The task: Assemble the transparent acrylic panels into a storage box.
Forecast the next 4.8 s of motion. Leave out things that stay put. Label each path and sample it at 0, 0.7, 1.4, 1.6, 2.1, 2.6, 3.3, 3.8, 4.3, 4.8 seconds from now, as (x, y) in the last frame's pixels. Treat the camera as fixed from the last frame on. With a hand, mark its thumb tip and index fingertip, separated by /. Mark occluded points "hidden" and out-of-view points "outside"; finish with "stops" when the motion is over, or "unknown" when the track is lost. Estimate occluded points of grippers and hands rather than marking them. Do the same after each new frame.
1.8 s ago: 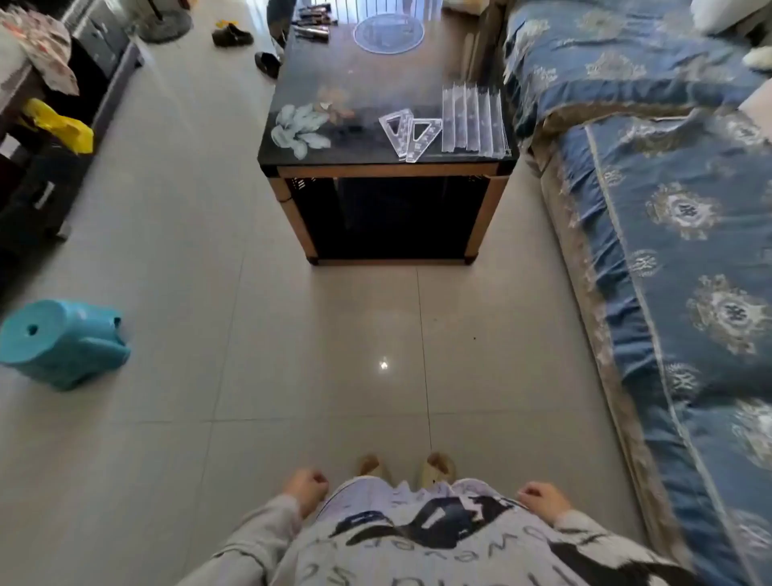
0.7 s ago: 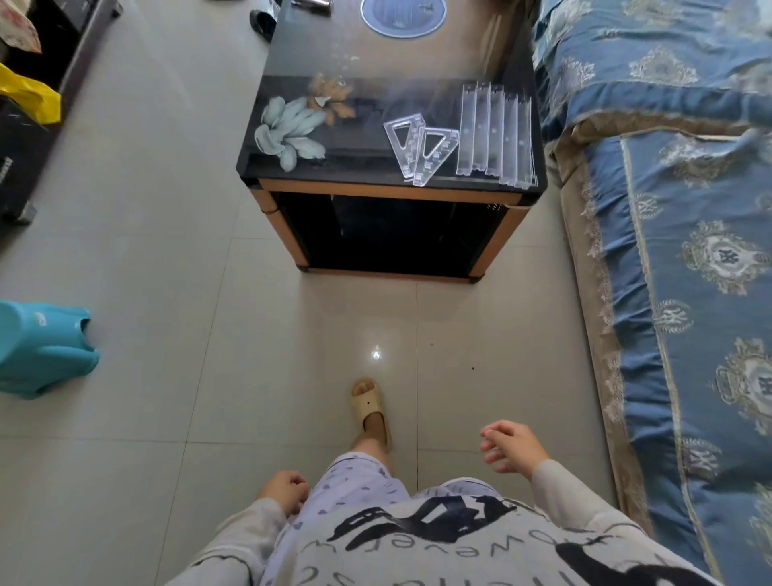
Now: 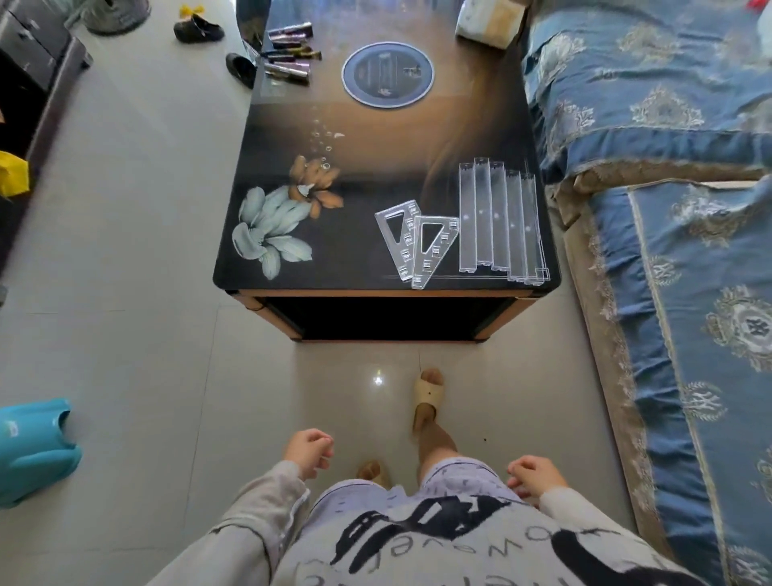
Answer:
clear triangular acrylic side panel: (399, 237) (399, 237) (400, 219) (401, 222) (396, 224) (341, 226) (323, 219) stops
long clear acrylic shelf: (467, 217) (467, 217) (467, 217) (467, 217) (465, 203) (435, 200) (400, 254) stops
left hand: (325, 441)/(332, 444) (347, 345)/(357, 340) (404, 229)/(395, 216) (409, 227)/(395, 222) (415, 228)/(391, 233) (348, 232)/(346, 236) (324, 222)/(330, 233) (324, 220)/(330, 233) (326, 218)/(332, 233) (334, 226)/(335, 237)
right hand: (515, 474)/(513, 479) (517, 335)/(512, 331) (472, 241)/(464, 240) (465, 210)/(464, 216) (462, 204)/(464, 214) (431, 215)/(432, 222) (406, 265)/(388, 244) (402, 265)/(386, 244) (402, 260)/(385, 242) (410, 267)/(387, 245)

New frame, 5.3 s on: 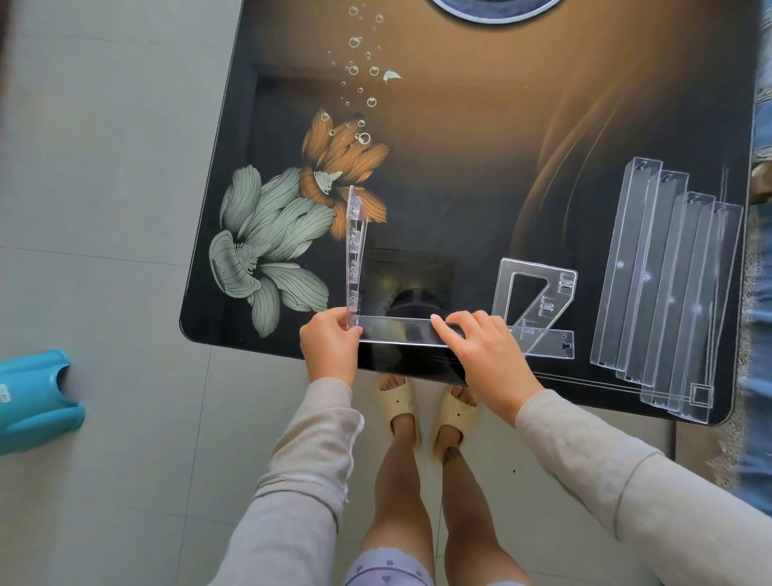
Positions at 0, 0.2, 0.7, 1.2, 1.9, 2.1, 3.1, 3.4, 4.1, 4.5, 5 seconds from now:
clear triangular acrylic side panel: (356, 251) (354, 251) (338, 247) (365, 243) (382, 251) (382, 257) (389, 262) stops
clear triangular acrylic side panel: (531, 302) (531, 302) (531, 302) (531, 302) (531, 302) (531, 302) (571, 298) (581, 292) (576, 284) (577, 282) (585, 281)
long clear acrylic shelf: (463, 336) (463, 335) (434, 327) (432, 327) (432, 333) (433, 336) (434, 337) (434, 338) (434, 341) (430, 340) (440, 347)
left hand: (354, 326)/(356, 317) (351, 320)/(353, 318) (337, 318)/(334, 312) (485, 380)/(487, 323) (485, 364)/(498, 334) (487, 358)/(500, 333) (496, 355)/(506, 322) (497, 354)/(512, 320) (498, 356)/(512, 327) (490, 364)/(505, 334) (517, 371)/(523, 340)
right hand: (471, 364)/(443, 319) (474, 372)/(445, 326) (529, 360)/(524, 318) (563, 374)/(560, 349) (528, 366)/(525, 354) (552, 366)/(537, 348) (580, 310)/(575, 305) (589, 298)/(582, 295) (580, 286)/(575, 289) (564, 295)/(560, 295) (562, 320)/(561, 316)

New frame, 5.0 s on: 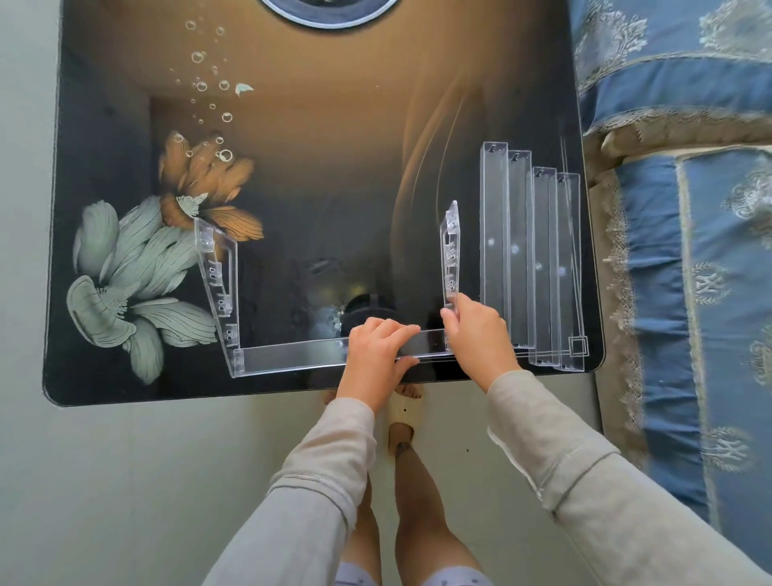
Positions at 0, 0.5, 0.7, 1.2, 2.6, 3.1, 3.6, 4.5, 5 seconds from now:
clear triangular acrylic side panel: (220, 290) (220, 290) (220, 290) (192, 285) (176, 287) (189, 278) (197, 275) stops
clear triangular acrylic side panel: (451, 263) (447, 269) (447, 269) (447, 269) (447, 269) (447, 269) (448, 259) (437, 254) (437, 254)
long clear acrylic shelf: (493, 243) (495, 233) (495, 238) (506, 227) (347, 318) (341, 314) (346, 313) stops
left hand: (414, 360)/(415, 329) (346, 325)/(341, 311) (222, 323)/(216, 315) (224, 340)/(221, 317) (221, 339)/(236, 328) (227, 320)/(238, 334) (231, 319)/(239, 329) stops
right hand: (443, 304)/(446, 298) (480, 239)/(500, 229) (481, 235)/(491, 239) (490, 245)/(488, 253) (340, 338)/(334, 332) (356, 342)/(343, 333) (461, 305)/(463, 298) (511, 262)/(513, 267) (514, 255)/(517, 260)

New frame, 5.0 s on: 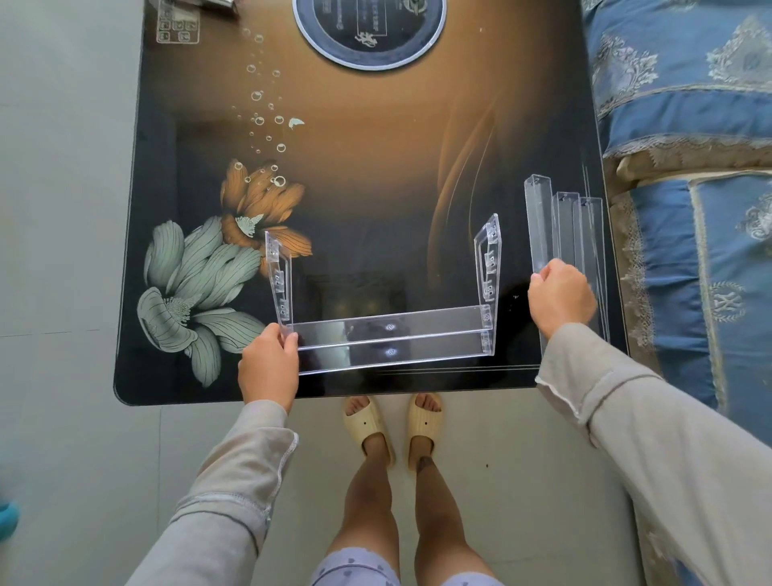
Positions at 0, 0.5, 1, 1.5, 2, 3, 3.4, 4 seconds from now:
long clear acrylic shelf: (542, 256) (433, 273) (393, 303) stops
left hand: (290, 331)/(288, 341) (285, 326)/(284, 304) (279, 328)/(284, 300) (281, 328)/(286, 300) (281, 299)/(291, 323) (285, 295)/(289, 314) (283, 298)/(288, 317) (287, 299)/(290, 323)
right hand: (543, 273)/(545, 277) (454, 294)/(453, 288) (407, 323)/(397, 290) (407, 316)/(395, 284) (411, 317)/(397, 286) (503, 282)/(508, 264) (500, 288)/(498, 283) (499, 291)/(498, 292)

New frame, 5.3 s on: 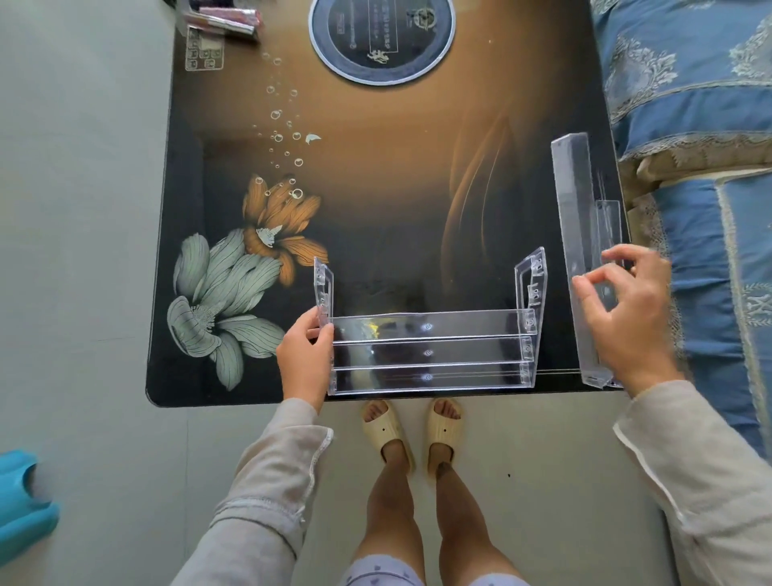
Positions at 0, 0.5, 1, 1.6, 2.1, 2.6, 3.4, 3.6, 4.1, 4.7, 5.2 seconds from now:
clear triangular acrylic side panel: (530, 309) (530, 309) (530, 309) (530, 309) (533, 311) (534, 309) (538, 309) (542, 310) (523, 337) stops
long clear acrylic shelf: (581, 260) (436, 299) (435, 295) (430, 296) stops
long clear acrylic shelf: (610, 236) (610, 236) (610, 236) (610, 236) (610, 236) (610, 236) (610, 236) (610, 236) (608, 277) (472, 260) (430, 271)
left hand: (327, 321)/(324, 304) (316, 317)/(319, 294) (315, 314)/(317, 288) (322, 295)/(330, 315) (324, 294)/(333, 317) (324, 293)/(330, 310) (324, 293)/(337, 316) (324, 293)/(334, 312) (326, 293)/(332, 318) (312, 293)/(316, 271) (307, 291)/(311, 262)
right hand: (577, 277)/(584, 287) (448, 319)/(453, 318) (447, 317)/(439, 311) (443, 317)/(437, 309) (550, 303)/(546, 293) (544, 291)/(542, 285) (542, 292)/(537, 295) (540, 289)/(537, 294) (592, 295)/(621, 291) (475, 285)/(468, 235) (432, 287)/(419, 249)

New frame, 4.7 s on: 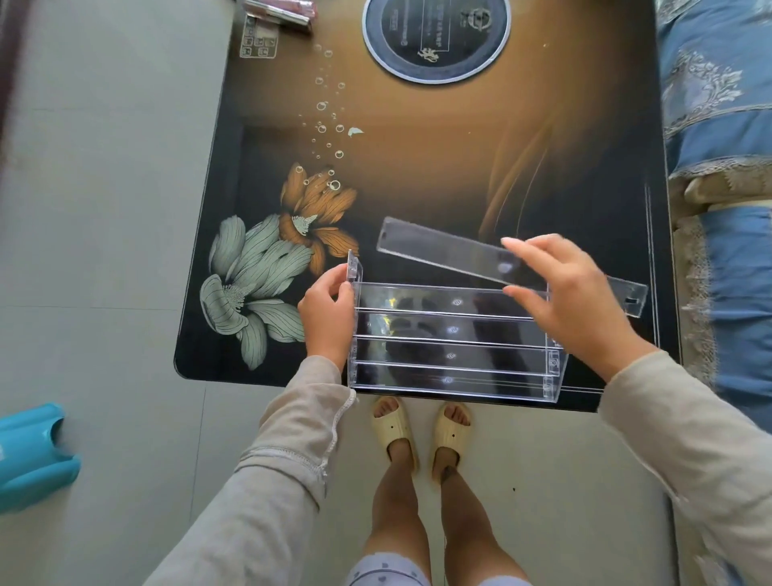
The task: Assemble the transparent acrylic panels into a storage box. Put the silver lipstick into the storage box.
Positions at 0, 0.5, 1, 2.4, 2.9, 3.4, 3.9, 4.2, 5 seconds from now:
clear triangular acrylic side panel: (355, 296) (353, 300) (352, 299) (353, 306) (350, 309) (354, 314) stops
clear triangular acrylic side panel: (556, 356) (556, 356) (556, 356) (559, 331) (559, 331) (561, 323) stops
long clear acrylic shelf: (509, 267) (466, 274) (464, 270) (459, 276) (460, 275) (460, 267) stops
left hand: (343, 284)/(349, 263) (339, 282)/(345, 254) (340, 266)/(348, 253) (354, 266)/(350, 263) (353, 268)/(350, 268) (342, 292)/(350, 290) outside outside outside
right hand: (508, 292)/(506, 242) (463, 290)/(453, 251) (462, 284)/(451, 247) (578, 288)/(564, 284) (582, 279)/(570, 290) (594, 287)/(576, 298) outside (587, 518)/(590, 542) (293, 522)/(285, 532)

